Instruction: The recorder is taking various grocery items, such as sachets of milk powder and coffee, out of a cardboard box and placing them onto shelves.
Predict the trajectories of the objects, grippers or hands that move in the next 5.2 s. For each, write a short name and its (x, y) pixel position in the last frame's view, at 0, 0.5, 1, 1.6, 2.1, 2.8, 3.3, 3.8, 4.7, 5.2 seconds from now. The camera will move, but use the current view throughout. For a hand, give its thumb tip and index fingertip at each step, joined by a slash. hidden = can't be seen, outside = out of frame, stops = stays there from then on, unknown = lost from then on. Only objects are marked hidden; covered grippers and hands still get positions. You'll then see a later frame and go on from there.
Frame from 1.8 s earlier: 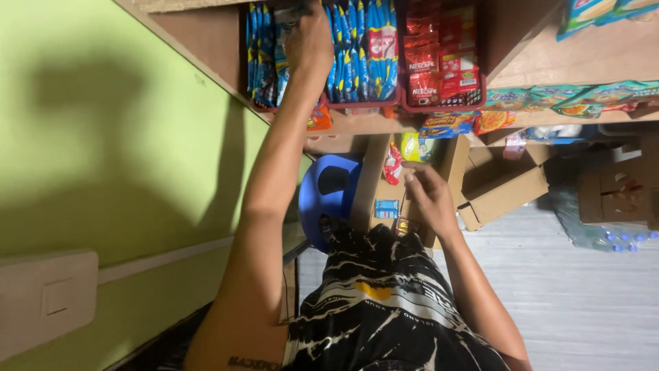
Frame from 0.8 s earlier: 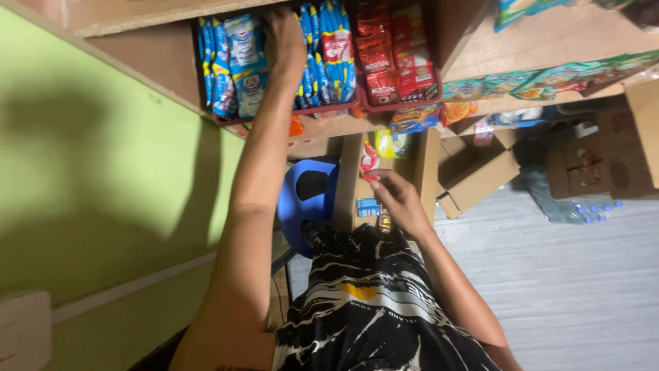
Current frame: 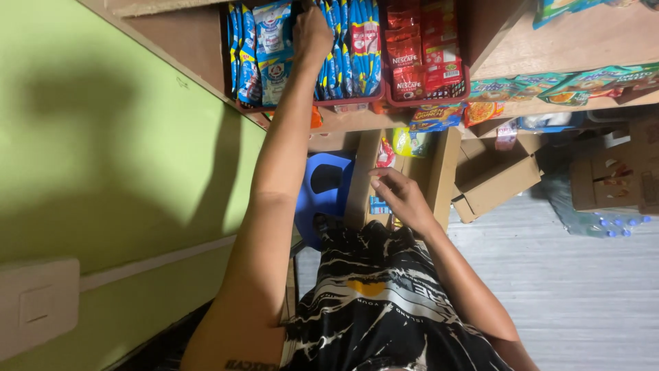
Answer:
blue milk powder sachet: (380, 205) (380, 205) (380, 205) (380, 205) (380, 205) (379, 192) (399, 191) (411, 215) (331, 159) (260, 39)
left hand: (321, 23)/(311, 6) (314, 13)/outside unknown
right hand: (374, 184)/(371, 177) (381, 186)/(376, 177) (403, 194)/(399, 187) (427, 215)/(430, 221) (428, 216)/(428, 214) (433, 227)/(431, 227) (423, 232)/(428, 216) (411, 219)/(408, 209) (385, 202)/(386, 184) (387, 199)/(386, 185)

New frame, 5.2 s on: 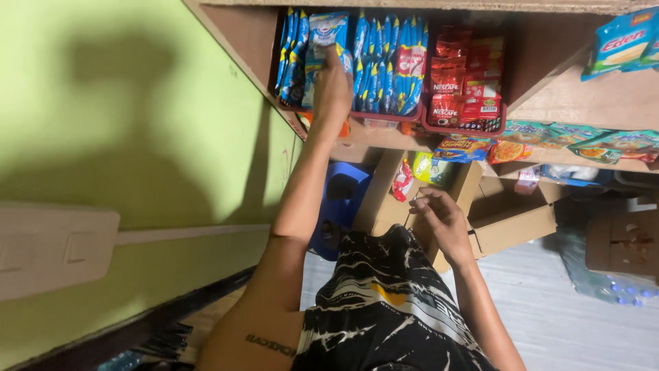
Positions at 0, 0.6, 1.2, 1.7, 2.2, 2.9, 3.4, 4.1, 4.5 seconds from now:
blue milk powder sachet: (328, 36) (356, 24) stops
red Alaska milk powder pouch: (402, 179) (402, 179) (402, 179) (402, 179) (402, 179) (416, 184) (434, 200) (463, 212) (462, 218)
left hand: (346, 71)/(331, 45) (362, 69)/(358, 60) (362, 71)/(346, 43) (413, 153)/(404, 146) (434, 203)/(432, 196) (423, 200)/(418, 191) (435, 202)/(435, 199) (452, 180)/(453, 180) (448, 181)/(452, 193)
right hand: (421, 204)/(420, 192) (417, 202)/(415, 192) (430, 209)/(428, 198) (463, 221)/(455, 223) (482, 223)/(476, 225) (481, 252)/(477, 251) (484, 246)/(478, 247) (523, 214)/(505, 220) (535, 226)/(510, 228)

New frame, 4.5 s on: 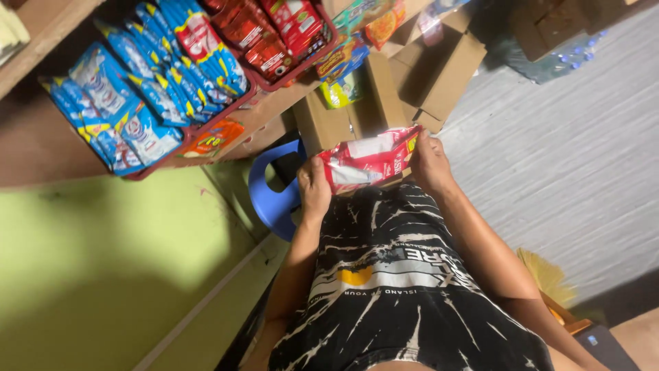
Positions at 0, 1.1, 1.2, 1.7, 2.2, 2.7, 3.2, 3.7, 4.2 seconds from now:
red Alaska milk powder pouch: (370, 161) (381, 141) (372, 161) (375, 190) (374, 181) (396, 152) (345, 113) (333, 119) (343, 124)
left hand: (316, 157)/(334, 158) (336, 178)/(333, 154) (348, 181)/(336, 134) (371, 186)/(364, 170) (349, 187)/(339, 180) (325, 166)/(322, 162) (290, 159)/(279, 134) (264, 157)/(261, 139) (266, 170)/(257, 156)
right hand: (424, 132)/(406, 147) (413, 142)/(418, 113) (396, 165)/(407, 116) (383, 210)/(385, 165) (412, 194)/(401, 181) (409, 159)/(411, 146) (368, 135)/(369, 120) (362, 138)/(356, 137) (318, 160)/(316, 132)

